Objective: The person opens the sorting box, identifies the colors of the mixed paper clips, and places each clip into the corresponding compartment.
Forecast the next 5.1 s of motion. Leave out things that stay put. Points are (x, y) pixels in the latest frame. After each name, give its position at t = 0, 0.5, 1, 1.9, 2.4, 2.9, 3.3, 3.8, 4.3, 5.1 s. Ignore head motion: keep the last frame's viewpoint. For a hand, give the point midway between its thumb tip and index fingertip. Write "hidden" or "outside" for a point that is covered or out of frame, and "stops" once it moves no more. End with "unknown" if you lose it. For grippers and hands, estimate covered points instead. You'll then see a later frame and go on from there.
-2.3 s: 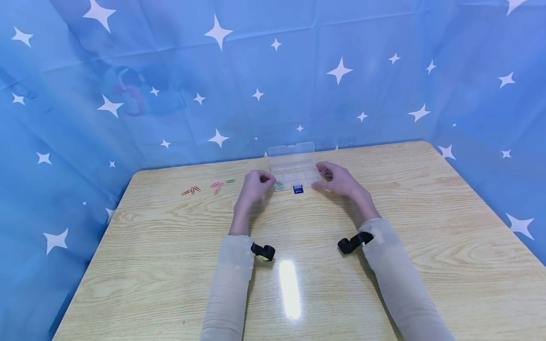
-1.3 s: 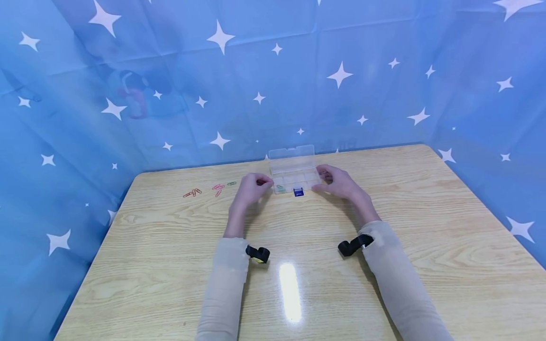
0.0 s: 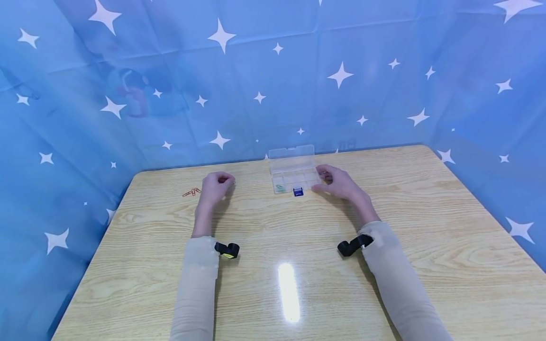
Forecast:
green paper clip: (232, 183) (232, 183) (232, 182) (237, 181) (249, 181) (262, 179) (270, 179) (279, 178) (280, 183) (280, 187)
left hand: (240, 179) (234, 179) (235, 183) (241, 181) (253, 183) (265, 182) (274, 180) (283, 180) stops

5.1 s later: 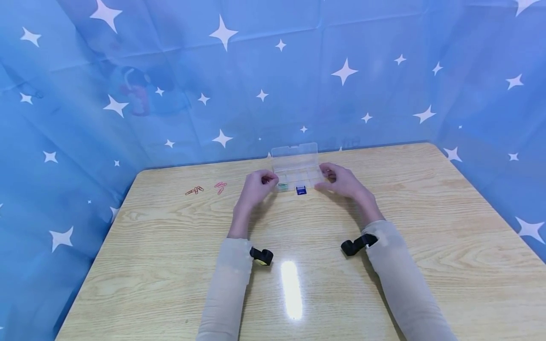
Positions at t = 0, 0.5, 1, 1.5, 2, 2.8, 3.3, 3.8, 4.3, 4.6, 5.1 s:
pink paper clip: (221, 191) (221, 191) (221, 191) hidden hidden (221, 190) (223, 190) (233, 188) (246, 184) (254, 182) (264, 179)
left hand: (284, 180) (275, 180) (265, 182) (251, 183) (234, 184) (225, 191) (226, 192) (236, 189) (250, 186) (258, 184) (268, 182)

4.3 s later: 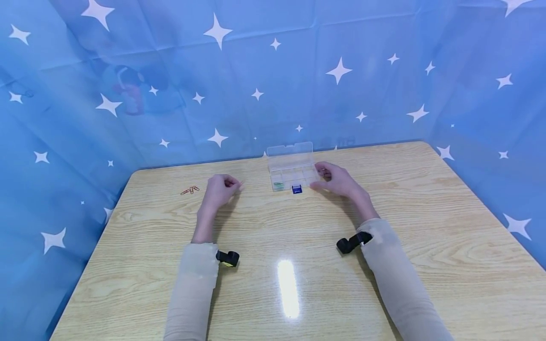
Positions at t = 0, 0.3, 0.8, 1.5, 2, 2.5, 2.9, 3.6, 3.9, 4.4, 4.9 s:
pink paper clip: (241, 183) (250, 181) (260, 178) (276, 176) (284, 174) (288, 176) (288, 183) stops
left hand: (246, 185) (254, 183) (263, 181) (280, 178) (289, 177) (292, 177) (292, 178) (281, 180) (273, 181) (259, 181) (246, 181)

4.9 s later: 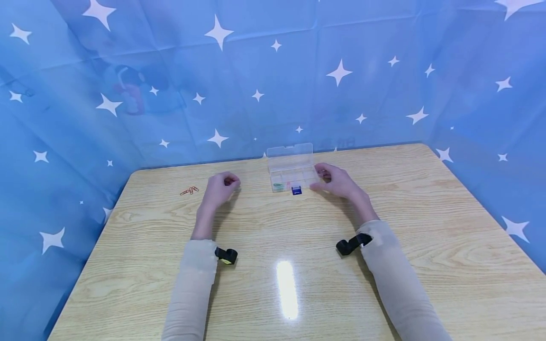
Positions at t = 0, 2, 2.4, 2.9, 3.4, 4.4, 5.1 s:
pink paper clip: hidden (220, 185) (226, 186) (237, 186) (249, 185) (274, 177) (287, 176)
left hand: (246, 182) (224, 188) (231, 186) (243, 186) (254, 186) (277, 180) (290, 178)

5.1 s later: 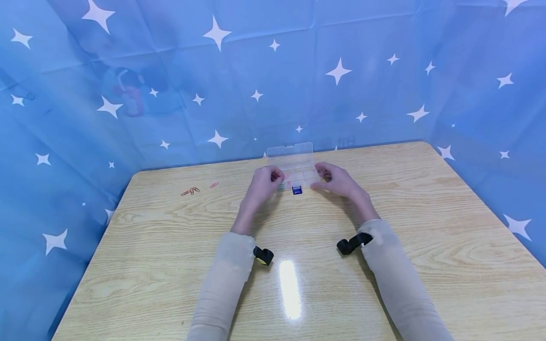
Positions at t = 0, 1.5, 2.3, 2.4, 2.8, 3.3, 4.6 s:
left hand: (290, 178) (282, 179) (253, 182) (249, 181) (236, 180) (228, 180) (220, 185)

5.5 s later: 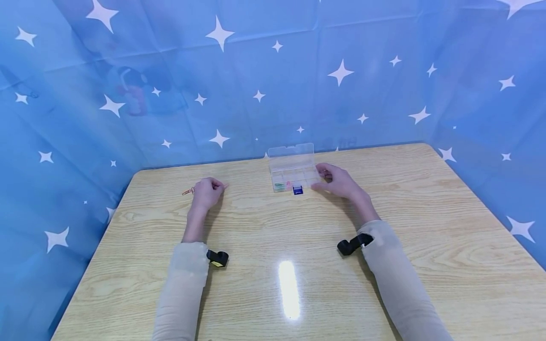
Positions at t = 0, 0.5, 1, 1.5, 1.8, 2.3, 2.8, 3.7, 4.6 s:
pink paper clip: (227, 186) (243, 187) (258, 185) (269, 181) (275, 181) (286, 179) (289, 181) (288, 185) hidden
left hand: (230, 186) (246, 187) (261, 184) (272, 181) (279, 181) (289, 179) (293, 178) (289, 180) (261, 183)

